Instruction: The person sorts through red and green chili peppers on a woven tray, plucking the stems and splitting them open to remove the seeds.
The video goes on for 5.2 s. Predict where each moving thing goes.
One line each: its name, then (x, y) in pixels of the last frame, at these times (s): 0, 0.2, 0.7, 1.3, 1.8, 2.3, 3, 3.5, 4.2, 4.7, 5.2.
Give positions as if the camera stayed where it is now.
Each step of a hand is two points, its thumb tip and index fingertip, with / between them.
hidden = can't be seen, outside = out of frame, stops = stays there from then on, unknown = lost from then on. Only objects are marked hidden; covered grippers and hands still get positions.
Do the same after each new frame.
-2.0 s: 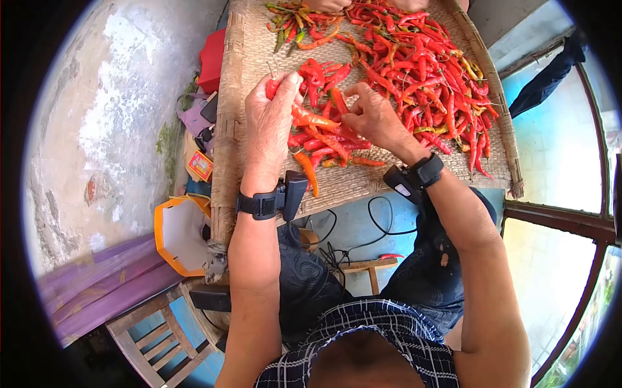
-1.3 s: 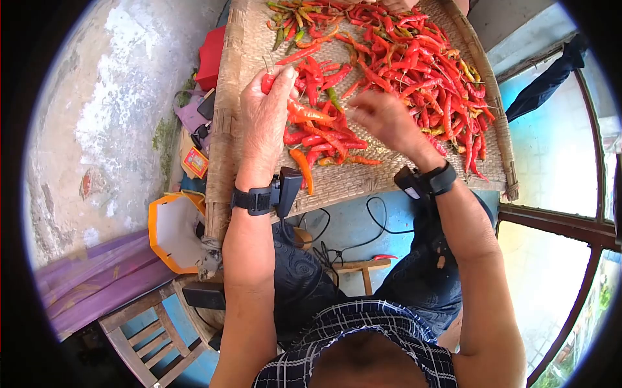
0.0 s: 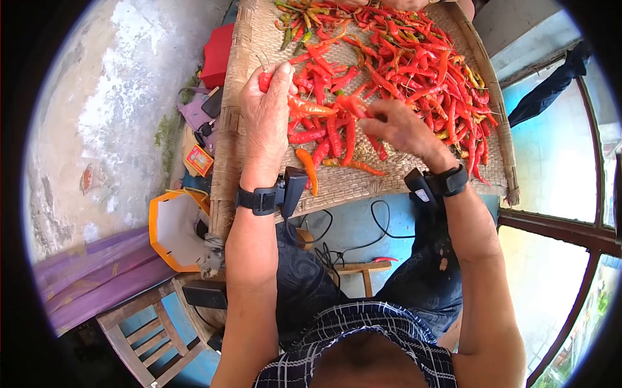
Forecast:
bunch of red and orange chilies: (292, 100) (308, 110) (324, 107) (331, 118) (295, 97) (286, 95) (288, 95) (281, 92) (338, 114) (327, 108) (338, 116)
smooth orange chili: (308, 167) (308, 167) (308, 167) (308, 167) (308, 167) (308, 167) (308, 167) (323, 134) (328, 136) stops
long red chili: hidden hidden hidden hidden hidden hidden hidden (350, 116) (364, 84) hidden hidden
left hand: (291, 64)/(292, 70) (318, 74)/(318, 79) (335, 82)/(335, 86) (345, 96)/(348, 96) (288, 63)/(290, 66) (280, 62)/(284, 66) (283, 63)/(286, 68) (273, 58)/(277, 64) (356, 92)/(346, 97) (337, 83)/(337, 88) (354, 92)/(352, 89)
right hand: (362, 125)/(371, 127) (375, 102)/(379, 113) (390, 88)/(382, 99) (360, 108)/(356, 113) (350, 130)/(352, 113) (376, 123)/(370, 100) (334, 152)/(320, 125) (369, 126)/(378, 119) (366, 110)/(383, 104) (407, 78)/(406, 66) (353, 130)/(362, 127)

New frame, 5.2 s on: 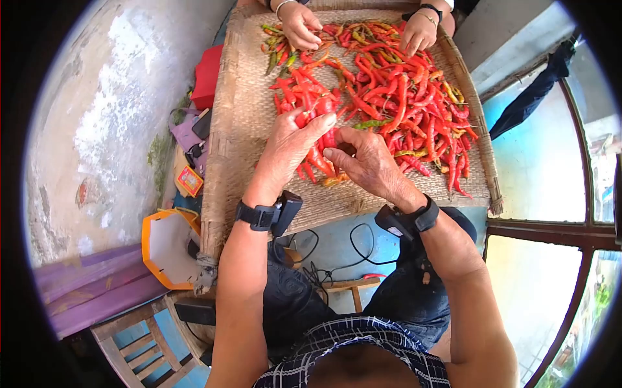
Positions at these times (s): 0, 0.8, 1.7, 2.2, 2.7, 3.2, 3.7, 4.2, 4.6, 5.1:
bunch of red and orange chilies: (317, 141) (314, 141) (303, 134) (291, 129) (284, 126) (273, 119) (305, 139) (318, 139) (260, 114) (248, 107)
thin wrinkled orange-yellow chili: (333, 180) (333, 180) (333, 180) (339, 177) (398, 75) hidden hidden hidden hidden hidden
smooth orange chili: (307, 160) (307, 160) (307, 160) (307, 160) (307, 160) (298, 153) (370, 100) (350, 115) (435, 68) (435, 68)
curved red chili: hidden hidden hidden hidden hidden hidden (347, 139) (334, 166) (324, 187) (324, 187)
plump red chili: hidden (332, 137) (360, 77) hidden hidden hidden hidden hidden hidden hidden
left hand: (331, 117)/(330, 114) (328, 115)/(330, 118) (310, 102)/(316, 102) (292, 92)/(296, 95) (279, 88)/(283, 93) (264, 88)/(271, 93) (314, 103)/(313, 108) (330, 120)/(333, 112) (252, 87)/(253, 91) (238, 86)/(242, 87)
right hand: (331, 153)/(340, 150) (336, 145)/(335, 127) (370, 113)/(374, 114) (357, 175)/(357, 169) (411, 94)/(421, 80) (313, 162)/(316, 145) (360, 118)/(354, 122) (336, 135)/(328, 142) (396, 82)/(381, 82) (287, 98)/(299, 79)

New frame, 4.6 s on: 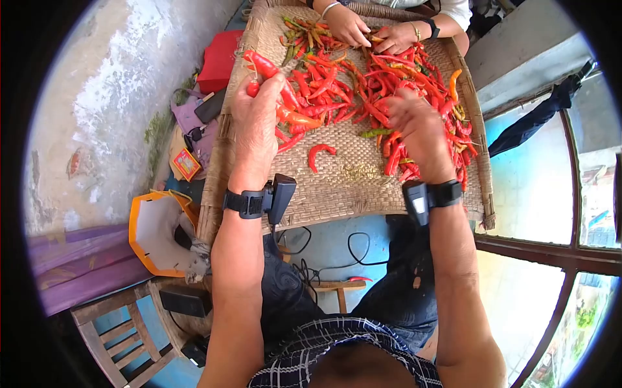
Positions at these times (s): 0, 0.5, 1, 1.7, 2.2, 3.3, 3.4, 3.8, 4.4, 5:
bunch of red and orange chilies: (282, 102) (273, 93) (287, 105) (290, 106) (289, 104) (324, 121) (325, 120) (334, 124) (327, 129) (309, 115)
glossy red chili: hidden hidden hidden hidden hidden hidden hidden (348, 145) (353, 98) hidden
left hand: (279, 73)/(278, 78) (266, 69)/(268, 72) (280, 78)/(279, 86) (286, 78)/(286, 86) (285, 80)/(282, 88) (343, 111)/(337, 113) (342, 115)/(336, 113) (357, 120)/(349, 114) (340, 110)/(339, 108) (313, 92)/(310, 95)
right hand: (415, 92)/(400, 90) (302, 92)/(315, 75) (336, 152)/(324, 135) (344, 113)/(345, 96) (327, 139)/(319, 129) (331, 140)/(335, 121) (331, 139)/(335, 124) (351, 129)/(350, 125) (355, 124)/(356, 113) (368, 147)/(377, 138)

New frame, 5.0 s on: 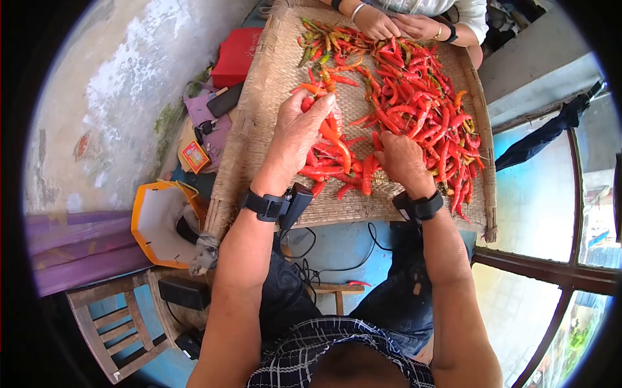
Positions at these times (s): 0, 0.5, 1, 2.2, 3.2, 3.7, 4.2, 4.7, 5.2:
bunch of red and orange chilies: (326, 118) (326, 116) (320, 117) (303, 102) (340, 132) (340, 129) (342, 137) (341, 134) (338, 133)
left hand: (331, 96)/(327, 98) (336, 99)/(334, 103) (322, 89)/(321, 94) (296, 72)/(299, 82) (355, 117)/(350, 114) (355, 113)/(348, 109) (365, 124)/(359, 111) (358, 116)/(352, 109) (356, 117)/(347, 109)
right hand: (378, 153)/(388, 145) (413, 101)/(410, 96) (357, 148)/(358, 146) (306, 146)/(306, 120) (360, 134)/(357, 117) (432, 100)/(425, 102) (383, 121)/(384, 121) (377, 151)/(386, 145) (386, 128)/(383, 124)

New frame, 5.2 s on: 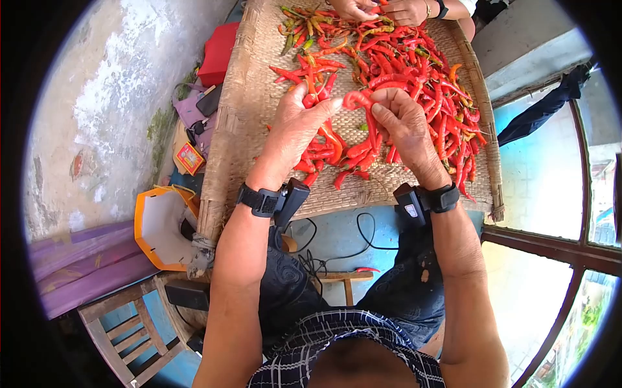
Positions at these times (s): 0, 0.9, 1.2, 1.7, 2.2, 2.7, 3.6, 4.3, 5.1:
bunch of red and orange chilies: (323, 117) (335, 121) (332, 118) (324, 110) (317, 112) (306, 106) (299, 102) (302, 105) (322, 115)
small green chili: (364, 126) (364, 126) (364, 126) (364, 126) (364, 126) (365, 126) (415, 72) stops
left hand: (339, 99)/(330, 92) (343, 110)/(340, 99) (339, 107)/(333, 96) (328, 98)/(324, 90) (331, 94)/(326, 93) (317, 89)/(311, 92) (305, 80)/(300, 81) (311, 82)/(303, 81) (337, 116)/(329, 113)
right hand: (374, 108)/(371, 104) (387, 117)/(386, 102) (361, 147)/(358, 146) (432, 74)/(421, 74) (410, 76)/(403, 76) (375, 127)/(372, 118) (338, 147)/(344, 142) (385, 98)/(386, 104) (423, 77)/(414, 79)

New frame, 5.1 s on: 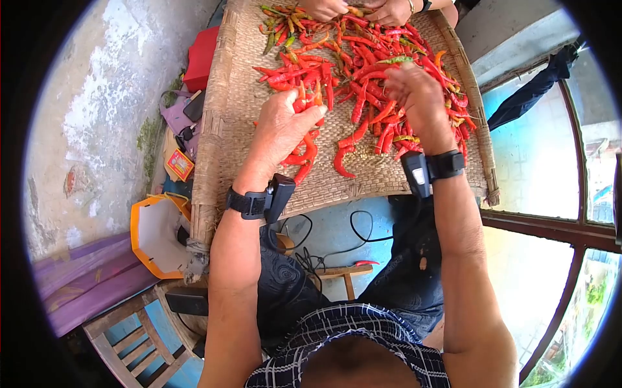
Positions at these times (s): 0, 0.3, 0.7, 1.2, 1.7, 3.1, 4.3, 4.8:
bunch of red and orange chilies: (306, 110) (305, 109) (298, 106) (294, 104) (302, 105) (296, 103) (264, 102) (256, 102)
slender red chili: (355, 135) (355, 135) (355, 135) (345, 127) hidden hidden hidden hidden
left hand: (322, 110)/(313, 107) (320, 102)/(315, 101) (312, 94)/(307, 92) (305, 86)/(301, 84) (315, 91)/(307, 88) (304, 88)/(301, 82) (265, 82)/(262, 72) (255, 79)/(253, 69)
right hand: (407, 65)/(397, 67) (366, 113)/(364, 109) (418, 55)/(410, 57) (364, 125)/(359, 121) (357, 92)/(357, 77) (418, 63)/(427, 53) (322, 118)/(317, 103) (337, 117)/(339, 110)

